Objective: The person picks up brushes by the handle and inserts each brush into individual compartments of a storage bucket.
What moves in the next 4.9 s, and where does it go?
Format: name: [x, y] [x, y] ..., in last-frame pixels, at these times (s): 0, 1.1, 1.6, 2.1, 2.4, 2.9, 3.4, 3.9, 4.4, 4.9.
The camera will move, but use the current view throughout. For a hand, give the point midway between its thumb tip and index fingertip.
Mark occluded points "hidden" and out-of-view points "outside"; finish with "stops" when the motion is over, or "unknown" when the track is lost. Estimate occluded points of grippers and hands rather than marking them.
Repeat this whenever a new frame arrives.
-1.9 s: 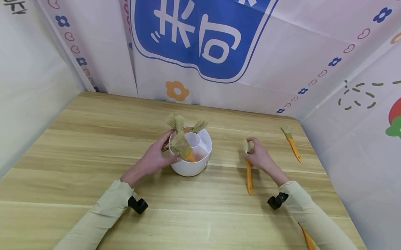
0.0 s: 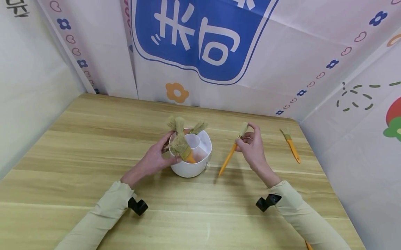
orange-handled paintbrush: [232, 151] [225, 139] [225, 136] [215, 140] [208, 146] [204, 151] [205, 153] [187, 156] stops
right hand: [236, 131] [231, 121] [232, 119] [220, 124] [213, 130] [202, 142] [206, 145] [221, 145] [228, 148] [239, 150]

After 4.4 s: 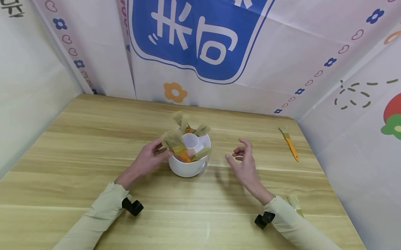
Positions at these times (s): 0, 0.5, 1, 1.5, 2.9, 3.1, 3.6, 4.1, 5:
orange-handled paintbrush: [299, 212] [299, 212] [299, 212] [299, 212] [289, 211] [285, 201] [279, 182] [279, 175] [275, 172]
right hand: [227, 147] [238, 150] [255, 158] [266, 174] [278, 189] [274, 182] [269, 164] [269, 159] [268, 159]

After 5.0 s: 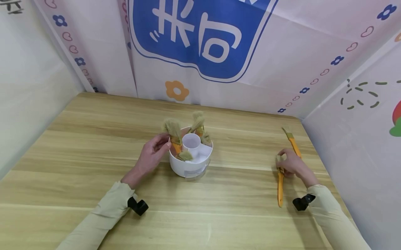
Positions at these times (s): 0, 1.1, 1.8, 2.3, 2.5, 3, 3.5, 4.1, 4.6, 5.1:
orange-handled paintbrush: [281, 179] [255, 172] [245, 167] [239, 162] [237, 158] [235, 148] [236, 140] [214, 138] [192, 136] [184, 137]
right hand: [271, 160] [255, 152] [249, 146] [245, 142] [245, 139] [247, 132] [251, 128] [223, 132] [182, 135] [176, 132]

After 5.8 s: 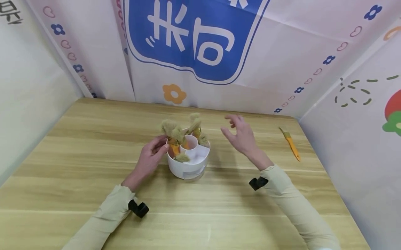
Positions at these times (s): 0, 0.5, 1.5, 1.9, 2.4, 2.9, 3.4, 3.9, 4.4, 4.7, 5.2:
orange-handled paintbrush: [290, 142] [290, 142] [288, 144] [287, 150] [286, 166] [286, 168] [280, 167] [264, 165] [245, 163] [238, 161] [227, 149]
right hand: [217, 123] [255, 131] [283, 140] [282, 145] [280, 160] [274, 151] [272, 151] [257, 146] [239, 140] [233, 137] [226, 125]

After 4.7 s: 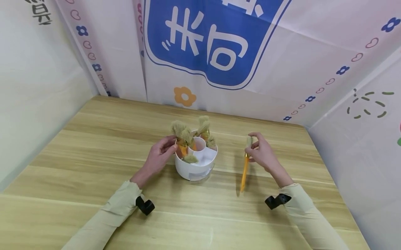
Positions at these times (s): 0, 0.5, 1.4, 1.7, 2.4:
orange-handled paintbrush: [246, 165] [236, 151] [220, 133] [212, 128] [195, 142]
right hand: [241, 141] [235, 129] [227, 111] [216, 113] [189, 142]

